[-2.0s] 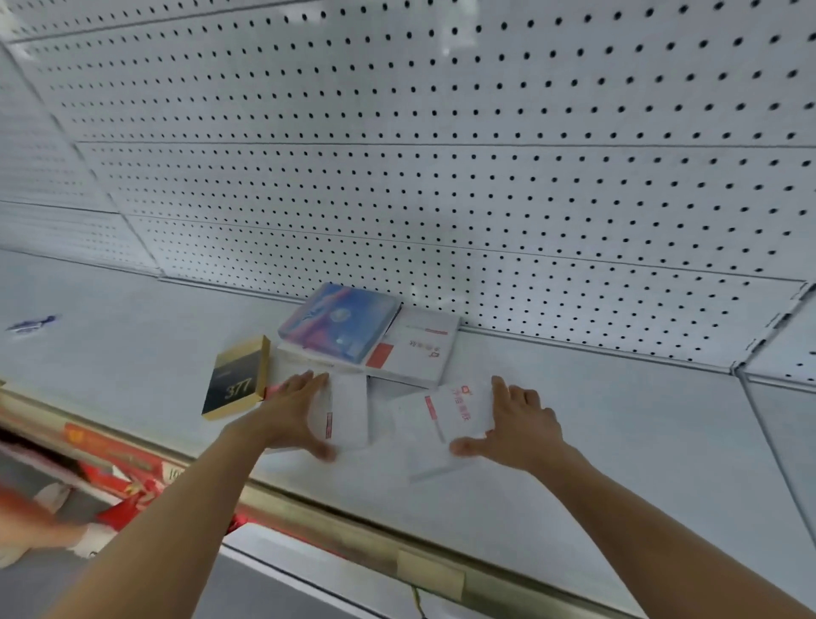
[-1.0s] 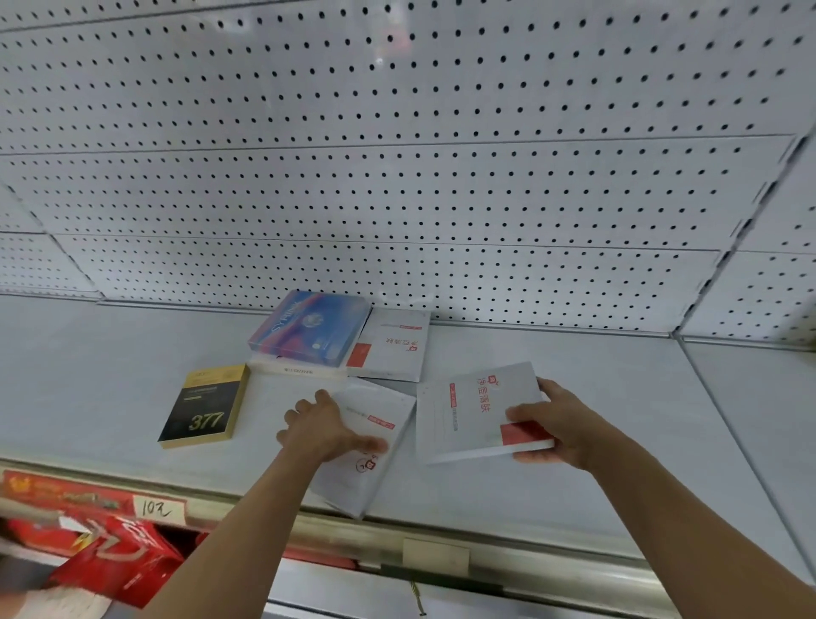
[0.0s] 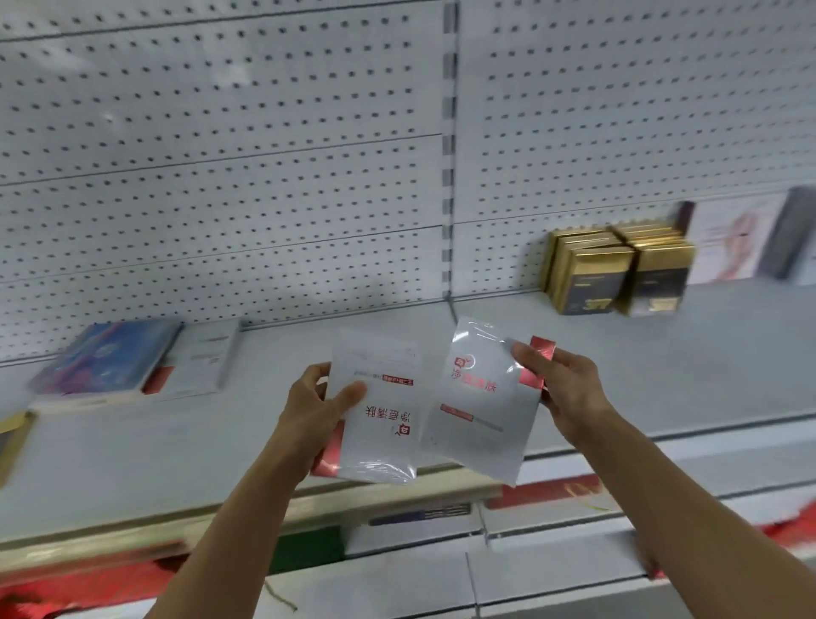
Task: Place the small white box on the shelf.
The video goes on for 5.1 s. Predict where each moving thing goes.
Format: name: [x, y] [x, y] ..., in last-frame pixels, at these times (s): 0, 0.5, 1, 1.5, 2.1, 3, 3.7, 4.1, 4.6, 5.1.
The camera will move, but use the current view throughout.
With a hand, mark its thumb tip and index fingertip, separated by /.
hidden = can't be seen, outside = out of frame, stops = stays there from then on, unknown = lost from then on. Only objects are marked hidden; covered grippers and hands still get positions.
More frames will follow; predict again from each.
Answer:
small white box with red corner: [490, 400] [784, 442] outside outside outside outside hidden hidden hidden hidden
small white box with red corner: [371, 408] [689, 433] [797, 354] outside outside outside outside outside outside hidden
left hand: [375, 385]/[358, 367] [644, 400]/[620, 378] [761, 332]/[722, 314] [800, 270]/[775, 267] outside outside outside outside outside [727, 436]/[655, 400]
right hand: [520, 351]/[517, 349] [815, 383]/[812, 392] outside outside outside outside outside outside outside [714, 426]/[681, 392]

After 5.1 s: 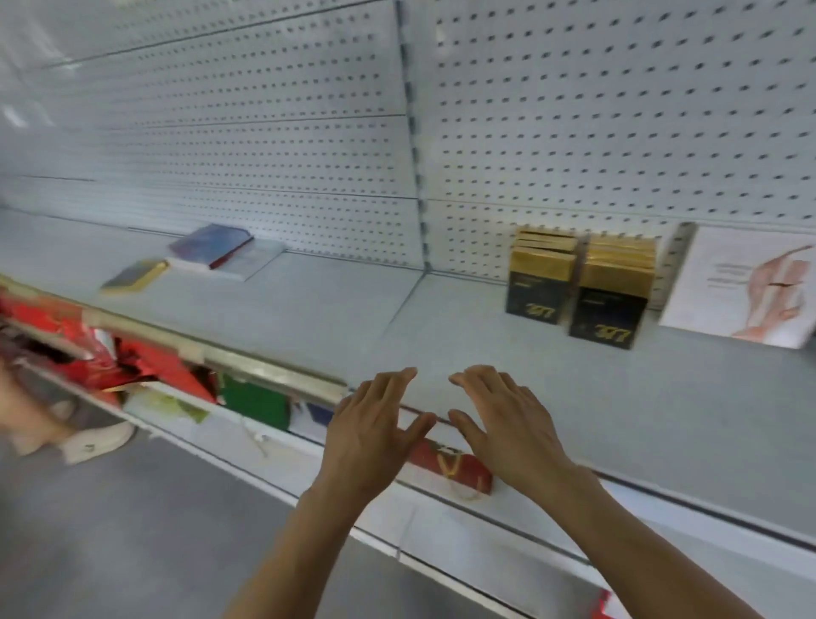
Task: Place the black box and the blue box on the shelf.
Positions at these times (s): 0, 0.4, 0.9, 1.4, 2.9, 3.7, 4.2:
black and gold 377 box: [134, 274] [134, 274] [134, 274] [134, 274] [175, 238] [217, 261] [332, 305]
iridescent blue box: [210, 244] [210, 244] [210, 244] [210, 244] [225, 246] [283, 265] [387, 342]
left hand: [438, 414]/[416, 369] [254, 366]/[242, 330] [182, 287]/[176, 269] [152, 269]/[139, 253] [174, 243]/[179, 231] [221, 257]/[217, 235] [341, 294]/[352, 280]
right hand: [450, 409]/[450, 375] [293, 346]/[295, 319] [217, 284]/[224, 271] [188, 259]/[202, 242] [216, 242]/[229, 247] [295, 272]/[299, 274] [418, 359]/[421, 351]

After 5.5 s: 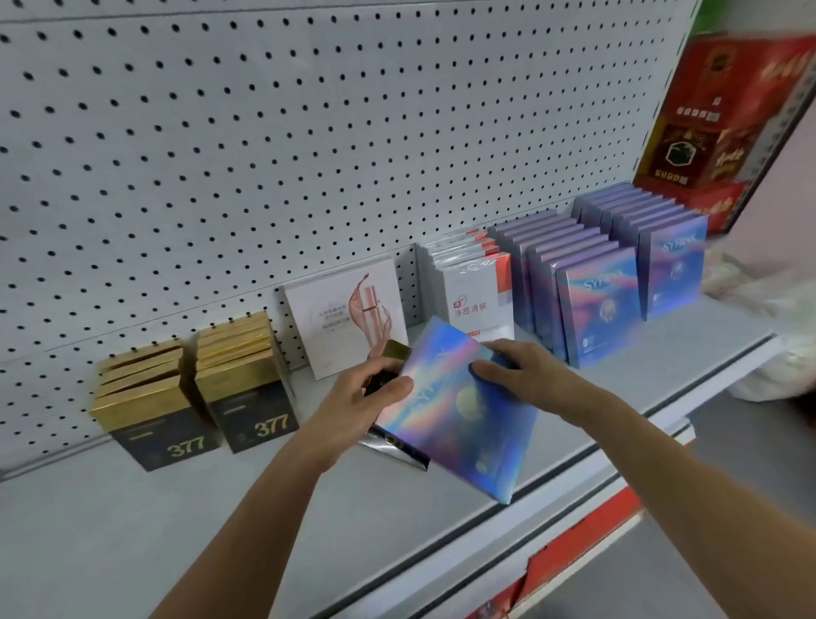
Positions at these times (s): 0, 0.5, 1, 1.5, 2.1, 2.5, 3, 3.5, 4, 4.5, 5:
black and gold 377 box: [389, 402] [515, 358] [602, 320] [629, 298] [634, 292] [580, 310] [386, 400] [173, 478] [161, 438] [161, 439] [145, 433]
iridescent blue box: [462, 408] [572, 352] [664, 315] [658, 281] [690, 273] stops
left hand: [417, 376]/[420, 370] [513, 340]/[514, 326] [609, 320]/[593, 273] [637, 296]/[620, 258] [636, 289]/[632, 263] [575, 298]/[548, 286] [350, 424]/[341, 405] [138, 471]/[132, 439] [126, 440]/[111, 395] [148, 455]/[93, 396] [74, 538]/[30, 492]
right hand: [479, 363]/[487, 365] [620, 319]/[612, 328] [725, 290]/[724, 291] [716, 257]/[715, 244] [703, 239]/[699, 223] [603, 283]/[610, 290] [395, 374]/[385, 357] [233, 410]/[222, 377] [249, 412]/[230, 360] [241, 423]/[216, 369] [163, 530]/[148, 476]

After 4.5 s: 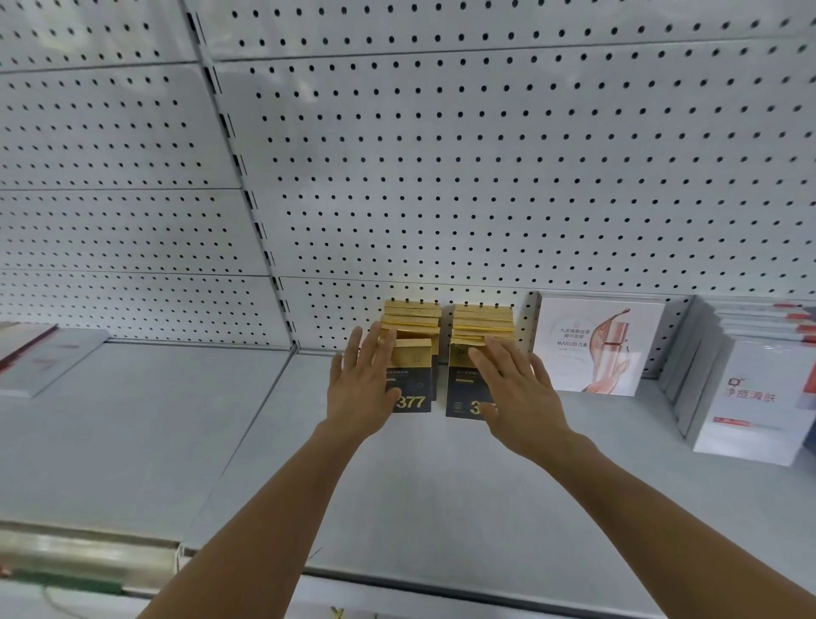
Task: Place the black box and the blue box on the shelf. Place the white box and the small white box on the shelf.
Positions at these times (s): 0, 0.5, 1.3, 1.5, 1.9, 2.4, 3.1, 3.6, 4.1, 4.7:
small white box with red corner: [51, 360] [51, 360] [51, 360] [51, 360] [51, 360] [54, 361] [82, 391] [264, 482] [481, 572] [682, 493]
white box with pink bottle picture: [18, 341] [18, 341] [18, 341] [18, 341] [18, 341] [13, 362] [32, 374] [202, 414] [365, 446] [537, 407]
left hand: [400, 384]/[387, 325] [363, 419]/[343, 373] outside outside outside outside outside [114, 431]/[136, 421] [296, 460]/[309, 441] [495, 414]/[493, 390]
right hand: [476, 396]/[474, 343] [402, 447]/[405, 401] [9, 456]/[29, 426] outside/[9, 404] [11, 374]/[51, 368] [37, 366]/[51, 368] [73, 404]/[92, 402] [274, 484]/[285, 493] [546, 554]/[537, 575] [727, 453]/[733, 432]

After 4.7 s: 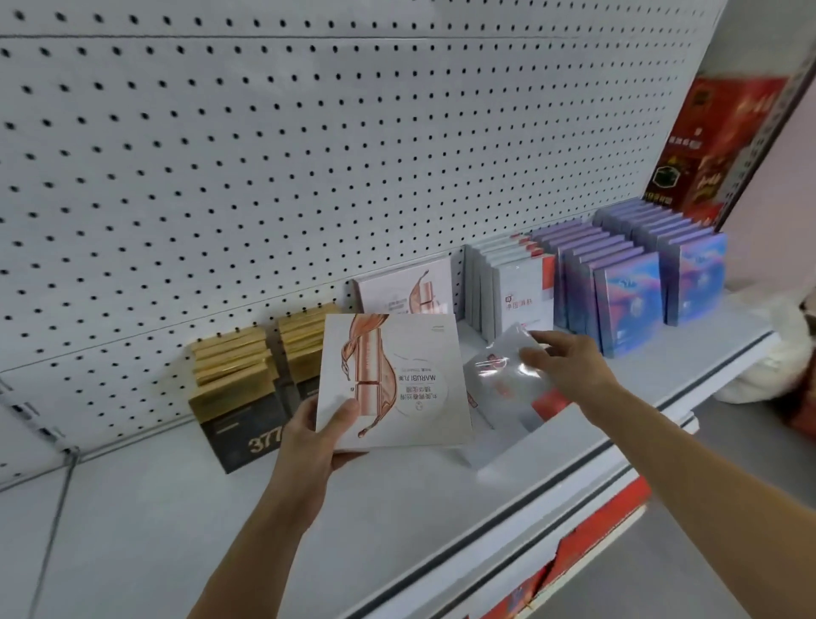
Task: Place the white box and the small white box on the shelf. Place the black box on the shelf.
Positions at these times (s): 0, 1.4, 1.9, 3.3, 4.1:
small white box with red corner: [510, 393] [528, 321] stops
white box with pink bottle picture: [391, 382] [454, 333] [432, 353] [420, 324] [421, 321]
left hand: [360, 406]/[348, 386] [459, 353]/[421, 342] [456, 308]/[419, 271] [403, 325]/[374, 276] [244, 426]/[168, 373]
right hand: [523, 350]/[521, 334] [533, 280]/[523, 259] [459, 324]/[435, 291] [448, 296]/[433, 268] [300, 395]/[289, 341]

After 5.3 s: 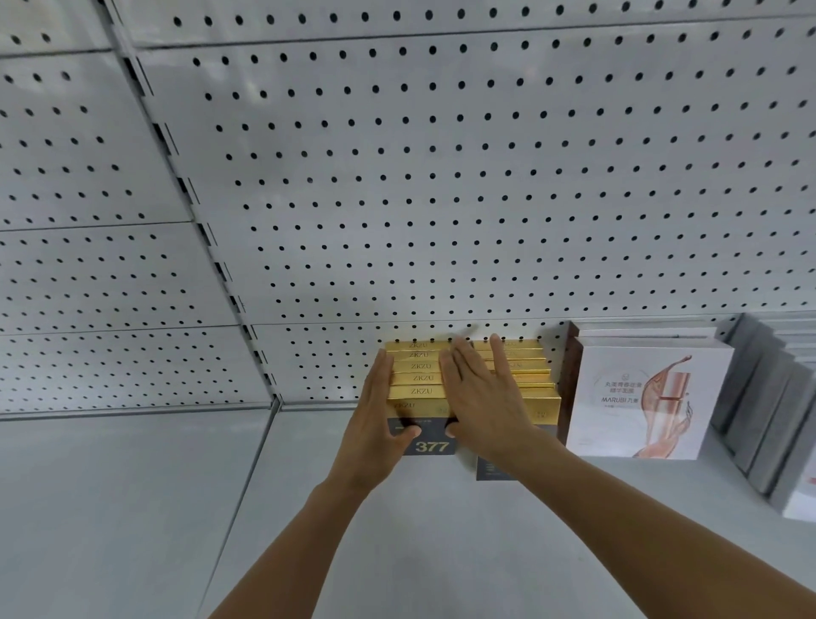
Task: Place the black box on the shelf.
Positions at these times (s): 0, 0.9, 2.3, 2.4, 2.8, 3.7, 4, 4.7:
left hand: [419, 432]/[387, 351] [422, 426]/[383, 364] [442, 456]/[442, 372] [427, 455]/[432, 373] [452, 437]/[391, 362] [418, 426]/[395, 382] [408, 422]/[394, 377] [417, 424]/[396, 365]
right hand: [445, 426]/[449, 344] [452, 410]/[463, 367] [539, 435]/[534, 372] [533, 433]/[526, 371] [522, 441]/[521, 376] [444, 449]/[453, 404] [426, 464]/[451, 390] [421, 438]/[444, 367]

